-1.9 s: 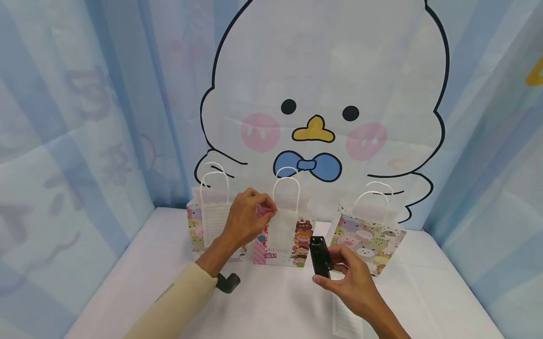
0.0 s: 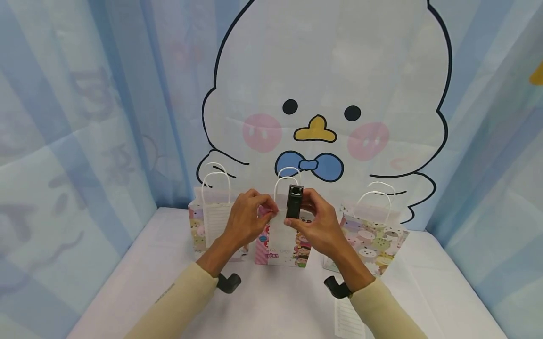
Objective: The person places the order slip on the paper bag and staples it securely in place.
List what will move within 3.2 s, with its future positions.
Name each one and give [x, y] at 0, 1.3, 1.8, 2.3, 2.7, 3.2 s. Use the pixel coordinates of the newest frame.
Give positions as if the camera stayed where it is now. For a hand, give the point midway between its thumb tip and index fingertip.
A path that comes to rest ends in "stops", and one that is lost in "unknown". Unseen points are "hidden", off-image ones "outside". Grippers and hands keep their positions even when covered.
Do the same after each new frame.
black stapler: [294, 202] [292, 201] [309, 193] [343, 217] [364, 241] [390, 269]
right hand: [290, 208] [289, 210] [305, 197] [339, 220] [360, 242] [386, 269]

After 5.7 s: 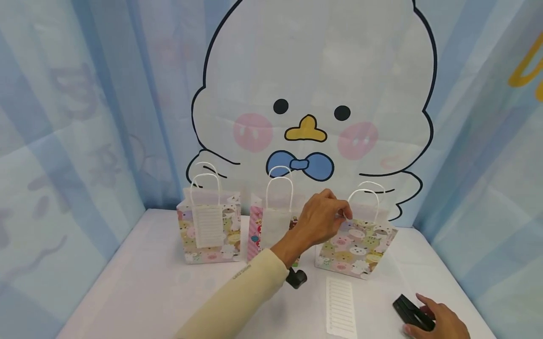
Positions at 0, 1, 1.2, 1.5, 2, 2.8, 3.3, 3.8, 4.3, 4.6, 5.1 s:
white lined order slip: [340, 307] [340, 307] [340, 307] [340, 307] [340, 306] [346, 300] [349, 295] [352, 274] [353, 257] [351, 252] [351, 248]
right hand: [408, 310] [346, 292] [340, 296] [338, 301] [339, 299] [350, 293] [352, 285] [357, 265] [360, 251] [359, 245] [359, 244]

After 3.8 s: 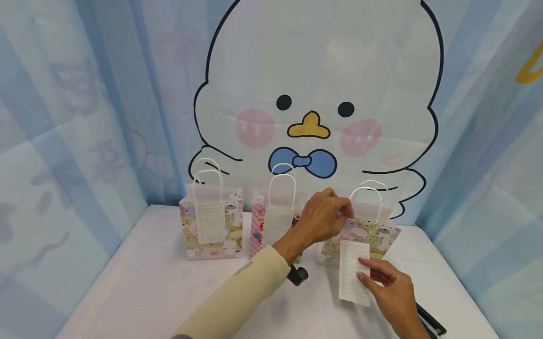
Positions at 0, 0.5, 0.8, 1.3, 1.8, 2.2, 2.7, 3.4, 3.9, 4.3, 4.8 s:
black stapler: [426, 318] [426, 318] [426, 318] [426, 318] [426, 318] [426, 318] [426, 318] [420, 313] [415, 309] [413, 293] [403, 271]
white lined order slip: [355, 272] [355, 255] [353, 250] [353, 246] [356, 238] stops
right hand: [359, 263] [362, 249] [361, 243] [362, 242] [381, 262] [404, 283] [410, 307] unknown

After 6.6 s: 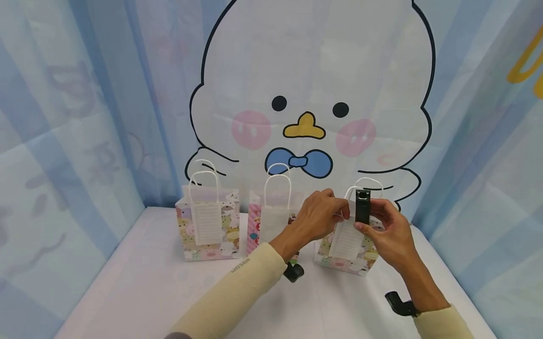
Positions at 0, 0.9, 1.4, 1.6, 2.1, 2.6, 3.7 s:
black stapler: [362, 207] [360, 209] [374, 205] [387, 206] [403, 238] [398, 271] [402, 308]
right hand: [359, 213] [359, 217] [369, 212] [381, 212] [399, 242] [395, 272] [399, 312]

